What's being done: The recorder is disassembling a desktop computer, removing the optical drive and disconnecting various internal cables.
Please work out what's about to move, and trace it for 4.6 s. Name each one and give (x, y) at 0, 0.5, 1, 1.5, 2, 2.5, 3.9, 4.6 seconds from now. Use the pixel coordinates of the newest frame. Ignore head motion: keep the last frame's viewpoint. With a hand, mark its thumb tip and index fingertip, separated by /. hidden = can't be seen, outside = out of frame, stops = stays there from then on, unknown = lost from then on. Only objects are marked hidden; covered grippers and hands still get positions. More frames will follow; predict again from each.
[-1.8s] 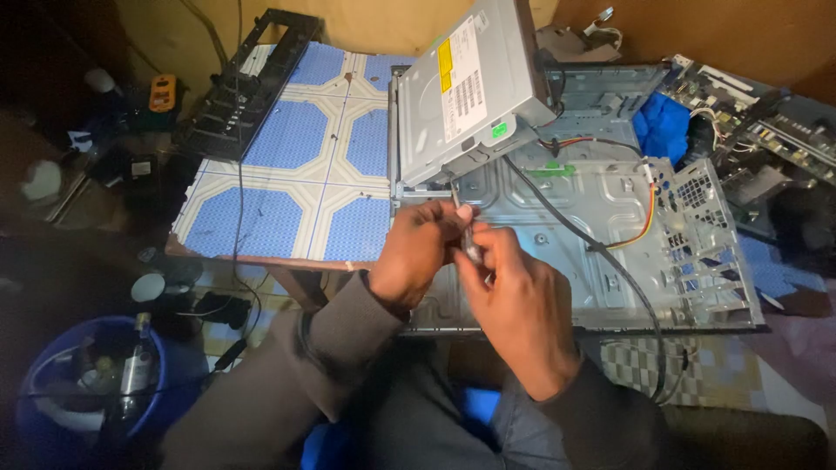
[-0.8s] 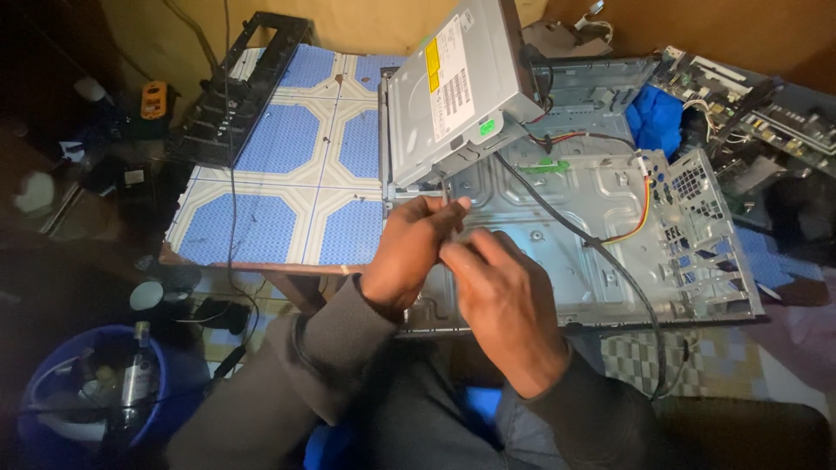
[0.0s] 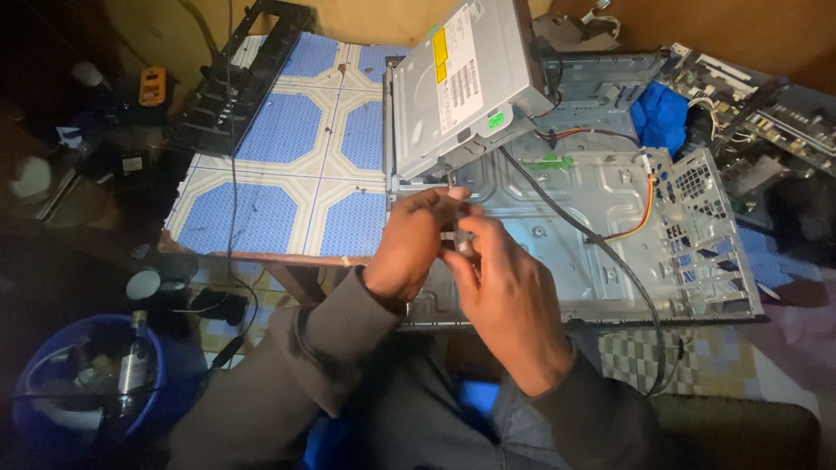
clear-handled screwdriver: (461, 235) (459, 219) (470, 223) (501, 234) (519, 252) (525, 276) (545, 46) (541, 37)
silver optical drive: (464, 82) (464, 82) (464, 82) (464, 82) (464, 82) (464, 82) (461, 57) (465, 58)
left hand: (453, 195)/(466, 196) (451, 199)/(465, 194) (438, 190)/(451, 179) (444, 164)/(455, 170) (445, 170)/(457, 177) (331, 171)/(331, 194) (461, 149)/(453, 101) (467, 160)/(431, 80)
right hand: (449, 256)/(467, 225) (454, 255)/(460, 237) (480, 264)/(473, 248) (503, 255)/(507, 243) (507, 249)/(528, 242) (493, 275)/(513, 265) (495, 45)/(513, 69) (489, 33)/(506, 67)

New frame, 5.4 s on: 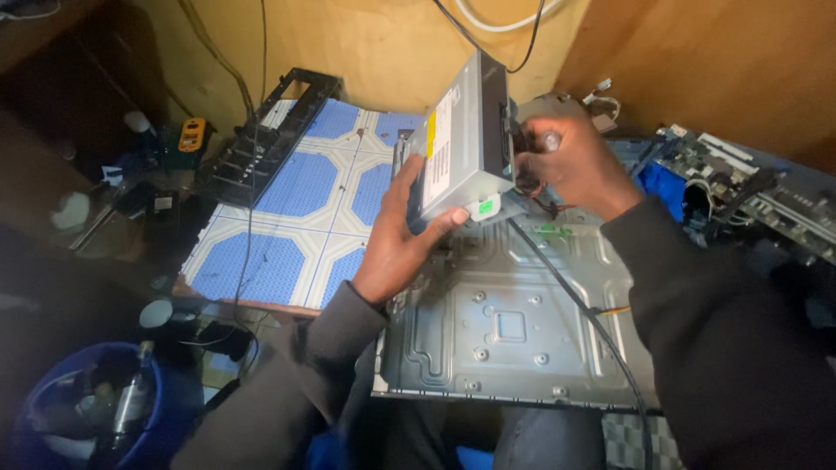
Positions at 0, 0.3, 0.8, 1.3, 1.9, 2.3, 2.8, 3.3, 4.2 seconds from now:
clear-handled screwdriver: (550, 141) (540, 139) (569, 119) (559, 134) (547, 148) (545, 148) (546, 122) (548, 124) (557, 126)
silver optical drive: (457, 141) (450, 140) (463, 140) (481, 130) (475, 130) (469, 131) (468, 132) (467, 129) (473, 127)
left hand: (459, 218)/(414, 159) (463, 219)/(413, 154) (461, 211)/(424, 157) (497, 169)/(490, 109) (486, 158)/(481, 114) (483, 159)/(478, 113) (480, 158)/(472, 114) (475, 158)/(470, 113) (480, 155)/(474, 105)
right hand: (510, 163)/(512, 157) (494, 156)/(509, 164) (517, 136)/(518, 126) (515, 138)/(522, 131) (519, 137)/(506, 117) (522, 136)/(507, 113) (504, 118)/(512, 142) (506, 124)/(515, 152) (518, 120)/(516, 141)

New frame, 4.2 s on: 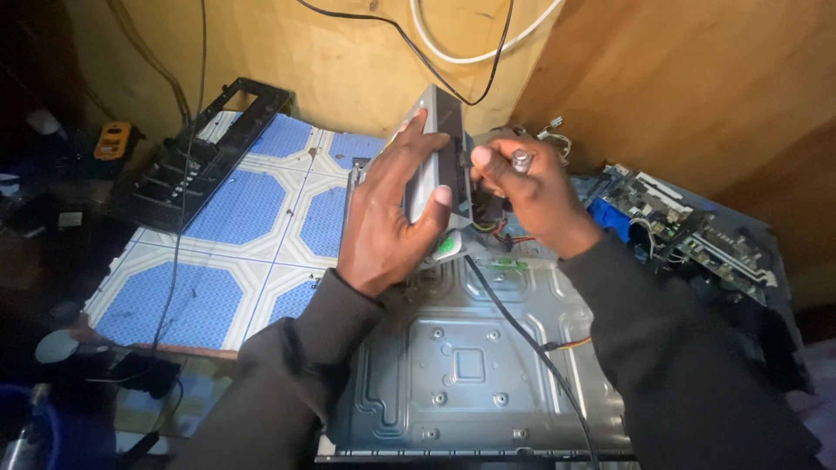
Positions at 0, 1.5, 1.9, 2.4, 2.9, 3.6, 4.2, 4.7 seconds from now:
clear-handled screwdriver: (521, 161) (418, 190) (444, 188) (474, 186) (504, 222) (507, 223) (488, 159) hidden
silver optical drive: (438, 159) (378, 173) (394, 179) (409, 175) (415, 191) (406, 199) (419, 198) (428, 192)
open metal computer case: (503, 316) (503, 316) (503, 316) (503, 316) (503, 316) (519, 309) stops
left hand: (446, 191)/(439, 137) (400, 239)/(358, 167) (430, 276)/(346, 173) (428, 270)/(366, 181) (429, 272)/(369, 171) (357, 209)/(368, 210) (362, 188)/(375, 199) (363, 191)/(370, 206)
right hand: (483, 153)/(479, 173) (441, 174)/(342, 168) (421, 178)/(389, 178) (485, 176)/(420, 164) (509, 206)/(451, 188) (506, 209)/(460, 173) (438, 185)/(463, 167) (453, 170)/(470, 188)

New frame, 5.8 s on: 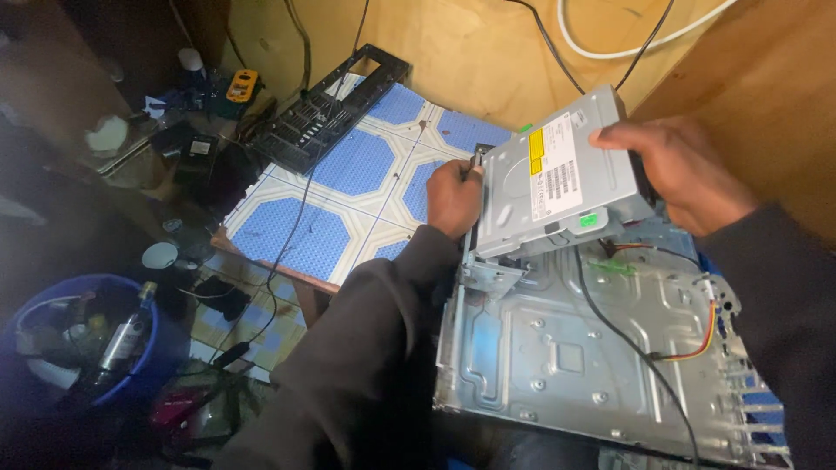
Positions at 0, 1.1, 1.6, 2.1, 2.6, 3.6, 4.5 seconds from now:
clear-handled screwdriver: hidden (655, 168) (659, 210) (634, 180) (611, 184) (627, 177) (644, 217)
left hand: (478, 169)/(475, 170) (480, 159)/(477, 177) (479, 157)/(474, 171) (478, 155)/(473, 173) (476, 153)/(471, 173) (474, 161)/(475, 186) (462, 207)/(470, 230)
right hand: (600, 138)/(585, 154) (607, 158)/(622, 159) (603, 194)/(626, 225) (581, 164)/(628, 210) (545, 188)/(618, 205) (566, 164)/(619, 205) (599, 192)/(595, 209)

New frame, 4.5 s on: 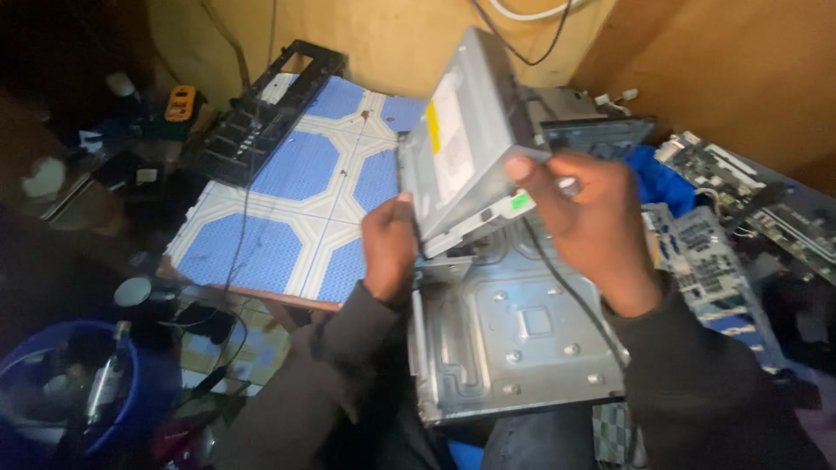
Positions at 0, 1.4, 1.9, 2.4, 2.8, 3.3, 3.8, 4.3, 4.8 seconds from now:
clear-handled screwdriver: (567, 187) hidden hidden hidden (618, 281) (587, 213) (580, 200) (580, 229) (574, 231)
silver optical drive: (468, 137) (421, 165) (443, 236) (482, 247) (460, 260) (452, 244) (451, 237) (450, 253) (451, 251)
open metal computer case: (562, 274) (630, 304) (574, 289) (570, 300) (550, 327) (548, 332) (548, 327) (558, 333) (558, 318)
left hand: (406, 198)/(420, 220) (355, 169)/(372, 159) (330, 272)/(331, 253) (357, 320)/(339, 283) (346, 313)/(315, 283) (353, 312)/(344, 276) (360, 305)/(340, 285) (376, 314)/(354, 290) (466, 342)/(472, 350)
right hand: (513, 170)/(522, 184) (815, 349)/(809, 337) (704, 216)/(691, 220) (692, 190)/(675, 186) (559, 252)/(572, 202) (527, 197)/(525, 173) (524, 184)/(521, 165) (529, 197)/(527, 187) (541, 195)/(530, 190)

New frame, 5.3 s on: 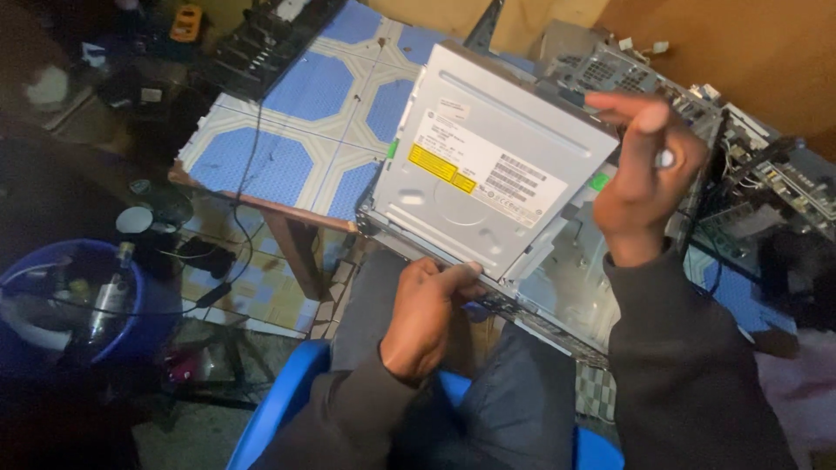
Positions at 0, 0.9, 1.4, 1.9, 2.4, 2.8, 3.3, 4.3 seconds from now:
clear-handled screwdriver: (664, 159) (649, 170) (632, 210) (614, 249) (696, 225) (576, 298) (543, 319) (577, 335)
silver optical drive: (486, 163) (493, 152) (482, 160) (468, 181) (496, 163) (472, 183) (464, 207) (483, 226)
open metal computer case: (568, 235) (573, 216) (567, 215) (577, 200) (580, 207) (563, 207) (555, 200) (571, 207)
left hand: (474, 268)/(478, 278) (464, 266)/(458, 278) (456, 262)/(453, 269) (465, 262)/(455, 216) (399, 209)/(404, 196) (369, 212)/(393, 215) (370, 220)/(397, 246) (370, 219)/(405, 216)
right hand: (657, 121)/(595, 119) (603, 150)/(574, 119) (565, 190)/(566, 183) (566, 247)/(555, 222) (634, 196)/(600, 152) (526, 257)/(556, 193) (511, 279)/(554, 240) (543, 317)/(565, 271)

